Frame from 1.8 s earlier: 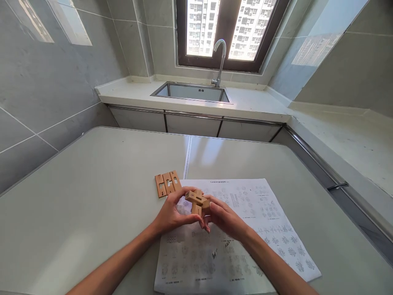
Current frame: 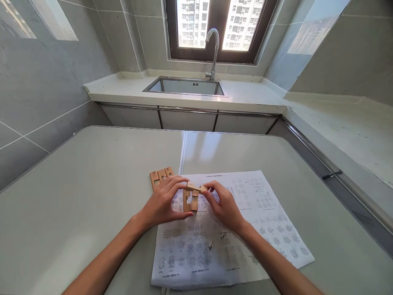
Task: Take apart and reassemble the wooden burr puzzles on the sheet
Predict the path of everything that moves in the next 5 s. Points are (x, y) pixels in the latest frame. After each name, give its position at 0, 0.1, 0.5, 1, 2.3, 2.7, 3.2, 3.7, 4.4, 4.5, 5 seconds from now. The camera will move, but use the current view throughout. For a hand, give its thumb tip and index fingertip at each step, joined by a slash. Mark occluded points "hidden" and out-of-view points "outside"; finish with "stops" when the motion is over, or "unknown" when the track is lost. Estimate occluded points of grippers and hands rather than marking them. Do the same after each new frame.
light wooden C-notched block: (186, 201) (185, 201) (186, 202) (189, 202) (173, 207) (162, 207) (163, 201) stops
light wooden notched block: (195, 202) (195, 202) (195, 202) (195, 202) (179, 205) (170, 206) (170, 199) stops
light wooden notched block with black mark: (196, 188) (198, 186) (204, 189) (202, 197) (185, 204) (177, 205) (177, 202) stops
left hand: (192, 213)/(191, 190) (192, 214)/(188, 193) (193, 214)/(187, 197) (195, 216)/(193, 193) (184, 214)/(190, 197) (176, 215)/(183, 198) (155, 175)/(154, 176) (153, 172)/(152, 177) (158, 177)/(155, 181) stops
right hand: (204, 190)/(203, 192) (205, 189)/(205, 190) (209, 193)/(211, 193) (202, 204)/(202, 200) (201, 203)/(197, 201) stops

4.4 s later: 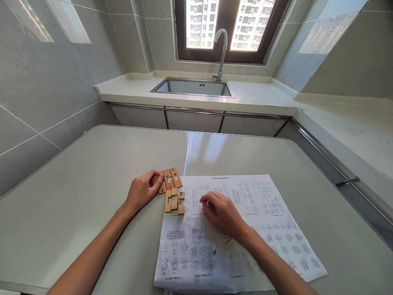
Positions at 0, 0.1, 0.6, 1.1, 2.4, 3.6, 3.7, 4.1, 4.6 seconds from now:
brown flat wooden slat with slot: (161, 185) (161, 185) (161, 185) (163, 184) (154, 171) (146, 186) (146, 186) (148, 184) (151, 183)
brown flat wooden slat with side notch: (168, 179) (168, 179) (168, 179) (169, 179) (157, 172) (151, 190) (151, 191) (153, 189) (155, 188)
brown flat wooden slat with slot: (176, 178) (176, 178) (176, 178) (177, 178) (163, 174) (155, 197) stops
left hand: (163, 177)/(161, 181) (163, 176)/(161, 180) (163, 175)/(160, 179) (166, 173)/(163, 168) (160, 180)/(153, 160) (146, 199)/(143, 189) (145, 200)/(142, 191) (154, 193)/(145, 190) (156, 193)/(144, 192)

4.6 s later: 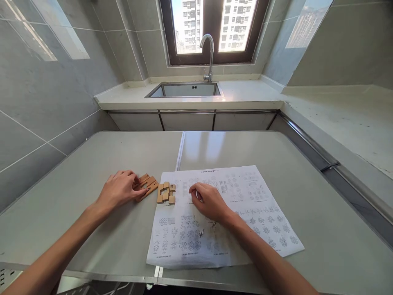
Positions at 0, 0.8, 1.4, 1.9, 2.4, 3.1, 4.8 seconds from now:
brown flat wooden slat with side notch: (147, 184) (148, 183) (146, 185) (139, 185) (141, 184) (139, 185) hidden
left hand: (149, 188)/(138, 188) (147, 190)/(134, 193) (146, 195)/(132, 196) (141, 193)/(131, 197) stops

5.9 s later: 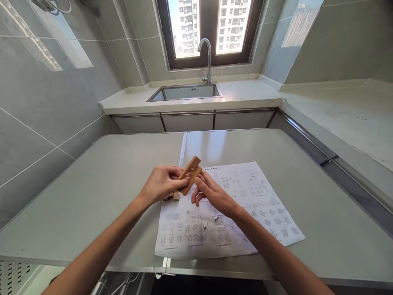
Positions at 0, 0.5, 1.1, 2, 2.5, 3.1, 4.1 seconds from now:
brown flat wooden slat with slot: (189, 169) (222, 171) (210, 171) (222, 198) (217, 212) stops
brown flat wooden slat with side notch: (191, 179) (227, 184) (223, 190) (217, 187) (222, 194) (218, 187) (216, 178)
brown flat wooden slat with slot: (192, 182) (239, 177) (223, 182) (232, 173) (231, 173) (233, 174) (225, 170)
left hand: (194, 179)/(187, 185) (230, 178)/(231, 185) (210, 173)/(214, 179) (222, 196)/(221, 202) (220, 200)/(219, 201) (215, 187)/(212, 188) (215, 177)/(216, 183)
right hand: (195, 179)/(189, 174) (231, 170)/(229, 181) (219, 181)/(227, 188) (230, 164)/(225, 171) (230, 163)/(225, 171) (235, 162)/(224, 168) (227, 173)/(222, 161)

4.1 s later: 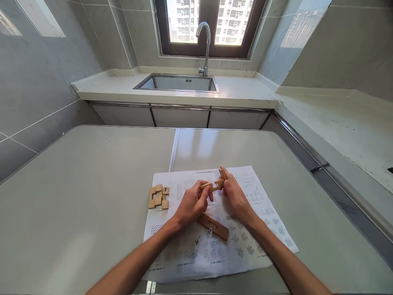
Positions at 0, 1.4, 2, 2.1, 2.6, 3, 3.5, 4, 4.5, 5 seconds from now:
brown flat wooden slat with slot: (213, 226) (213, 226) (213, 226) (213, 226) (213, 226) (213, 226) (204, 222) (245, 187) (232, 181) (221, 191)
brown flat wooden slat with side notch: (213, 186) (213, 182) (214, 180) (214, 179) (212, 176) (203, 171) (199, 171) (220, 187) (230, 207) (219, 207)
brown flat wooden slat with slot: (223, 178) (213, 177) (208, 181) (208, 181) (206, 181) (200, 176) (197, 175) (214, 188) (222, 202) (212, 198)
left hand: (213, 186)/(213, 192) (209, 183)/(210, 189) (210, 185)/(208, 193) (209, 184)/(208, 193) (207, 182)/(207, 191) (201, 177)/(202, 185) (197, 176)/(198, 184) (212, 188)/(211, 195) (220, 198)/(222, 206) (212, 188)/(212, 197)
right hand: (226, 182)/(219, 167) (216, 189)/(211, 171) (214, 192)/(206, 176) (213, 192)/(206, 176) (214, 193)/(205, 178) (214, 193)/(212, 184) (203, 226)/(212, 225) (249, 171)/(243, 174) (237, 172)/(231, 177) (225, 182)/(221, 187)

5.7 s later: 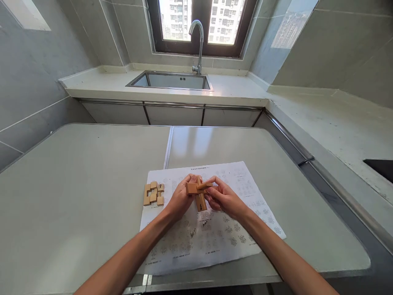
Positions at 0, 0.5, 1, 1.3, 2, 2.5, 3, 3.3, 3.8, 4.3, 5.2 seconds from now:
light wooden C-notched block: (147, 195) (147, 195) (147, 193) (146, 200) (167, 200) (195, 197) (193, 188) (192, 191) (196, 191) (200, 197) (201, 196)
light wooden notched block: (154, 192) (154, 192) (153, 190) (153, 195) (173, 198) (201, 198) (201, 198) (201, 198) hidden hidden (195, 194)
light wooden notched block with black mark: (160, 194) (160, 194) (160, 198) (160, 197) (180, 197) (207, 195) (212, 187) (210, 186) (203, 192) (206, 197) (206, 191)
brown flat wooden slat with slot: (198, 188) (197, 193) (234, 163) (240, 162) stops
brown flat wooden slat with side notch: (201, 199) (199, 201) (233, 161) (240, 161) (242, 164) stops
brown flat wooden slat with slot: (200, 190) (200, 192) (235, 163) (241, 163) stops
left hand: (199, 176)/(202, 185) (201, 175)/(209, 184) (165, 188)/(162, 174) (163, 213)/(159, 182) (183, 209)/(180, 187) (201, 216)/(199, 186) (197, 205)/(195, 179) (199, 205)/(193, 184) (200, 203)/(195, 186) (203, 207)/(206, 189) (206, 211)/(202, 183)
right hand: (206, 187)/(206, 188) (207, 196)/(206, 198) (233, 167)/(236, 166) (239, 166)/(241, 163) (230, 168)/(230, 169) (205, 208)/(205, 185) (207, 200)/(208, 178) (205, 200)/(207, 176) (197, 205)/(202, 185) (197, 206)/(202, 195) (203, 195)/(202, 192)

